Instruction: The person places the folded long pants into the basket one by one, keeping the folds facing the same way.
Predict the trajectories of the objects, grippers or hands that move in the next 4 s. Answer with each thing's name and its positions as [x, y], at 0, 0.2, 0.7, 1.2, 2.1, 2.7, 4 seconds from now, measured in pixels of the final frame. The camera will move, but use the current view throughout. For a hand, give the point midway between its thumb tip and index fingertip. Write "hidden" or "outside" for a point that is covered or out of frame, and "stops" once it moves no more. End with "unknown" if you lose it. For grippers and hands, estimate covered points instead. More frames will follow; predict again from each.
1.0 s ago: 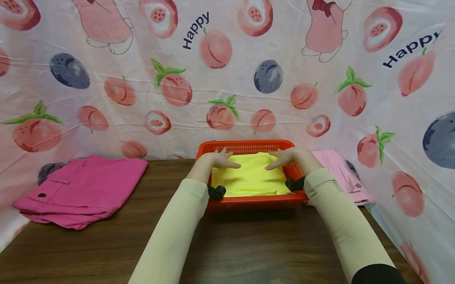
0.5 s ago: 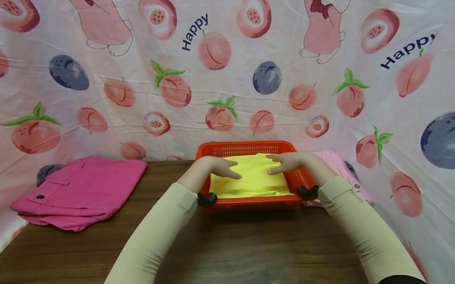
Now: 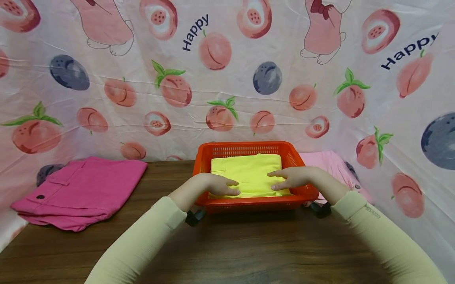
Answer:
left hand: [231, 189] [228, 192] [227, 191] [228, 192] [226, 193] [225, 191] [249, 175]
right hand: [262, 182] [264, 186] [264, 188] [262, 192] [261, 192] [261, 187] [284, 177]

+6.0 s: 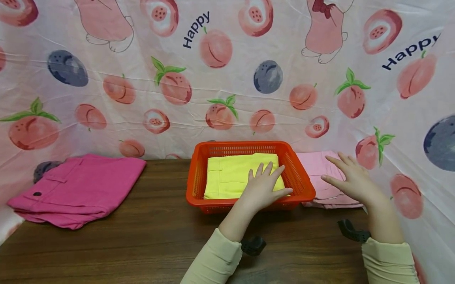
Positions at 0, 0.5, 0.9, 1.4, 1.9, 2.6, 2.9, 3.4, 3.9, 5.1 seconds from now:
left hand: [279, 178] [291, 179] [298, 183] [314, 186] [333, 198] [347, 206] [345, 206] [333, 206] [325, 201] [318, 194]
right hand: [315, 167] [320, 167] [327, 167] [331, 169] [336, 172] [341, 175] [341, 176] stops

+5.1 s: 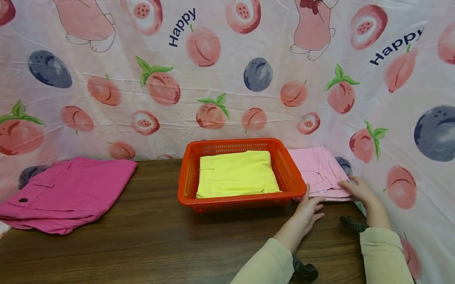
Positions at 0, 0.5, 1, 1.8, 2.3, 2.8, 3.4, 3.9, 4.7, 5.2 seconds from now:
light pink folded pants: [319, 173] [319, 173] [320, 175] [326, 179] [330, 181] [332, 179] [337, 175] [342, 170] [349, 166] [356, 161]
left hand: [309, 191] [308, 192] [306, 192] [305, 189] [306, 193] [311, 193] [316, 190] [318, 185] [321, 180] [325, 175]

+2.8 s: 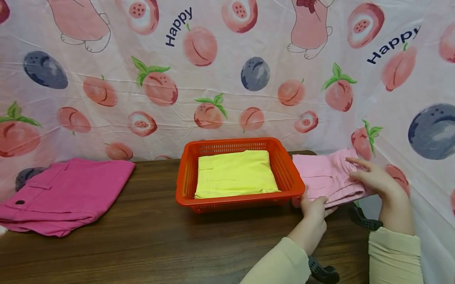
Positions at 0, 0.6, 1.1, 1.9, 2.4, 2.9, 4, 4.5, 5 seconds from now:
light pink folded pants: [330, 177] [335, 174] [340, 169] [346, 165] [354, 160] [356, 156] [353, 151] [343, 152] [331, 152]
left hand: [309, 192] [314, 189] [316, 184] [319, 179] [323, 174] [321, 169] [312, 161] [301, 158] [288, 153]
right hand: [338, 166] [345, 161] [349, 157] [355, 153] [365, 149] [368, 148] [361, 146] [350, 146] [340, 146]

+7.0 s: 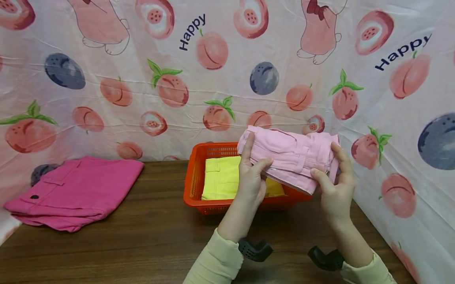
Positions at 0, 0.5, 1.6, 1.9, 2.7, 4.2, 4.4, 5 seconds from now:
light pink folded pants: [289, 157] [275, 153] [266, 156] [266, 160] [267, 169] [281, 162] [277, 161] [275, 164]
left hand: [254, 144] [242, 138] [225, 133] [223, 134] [227, 136] [230, 151] [229, 148] [232, 149]
right hand: [313, 155] [312, 152] [297, 154] [295, 153] unknown

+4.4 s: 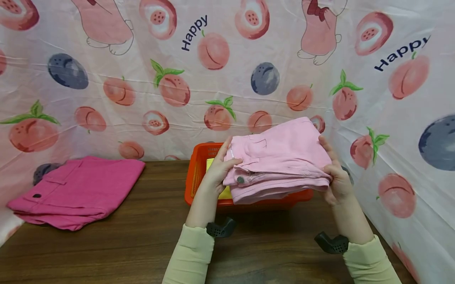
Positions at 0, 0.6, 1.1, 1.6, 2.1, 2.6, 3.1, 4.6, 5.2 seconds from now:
light pink folded pants: [279, 160] [277, 164] [274, 162] [266, 156] [258, 155] [252, 158] [247, 162] [246, 168] [246, 169]
left hand: [231, 148] [234, 148] [233, 148] [224, 142] [219, 140] [215, 144] [213, 151] [211, 165] [214, 167]
right hand: [310, 151] [303, 151] [296, 150] [288, 144] [282, 145] [274, 151] [268, 157] [265, 167] [264, 169]

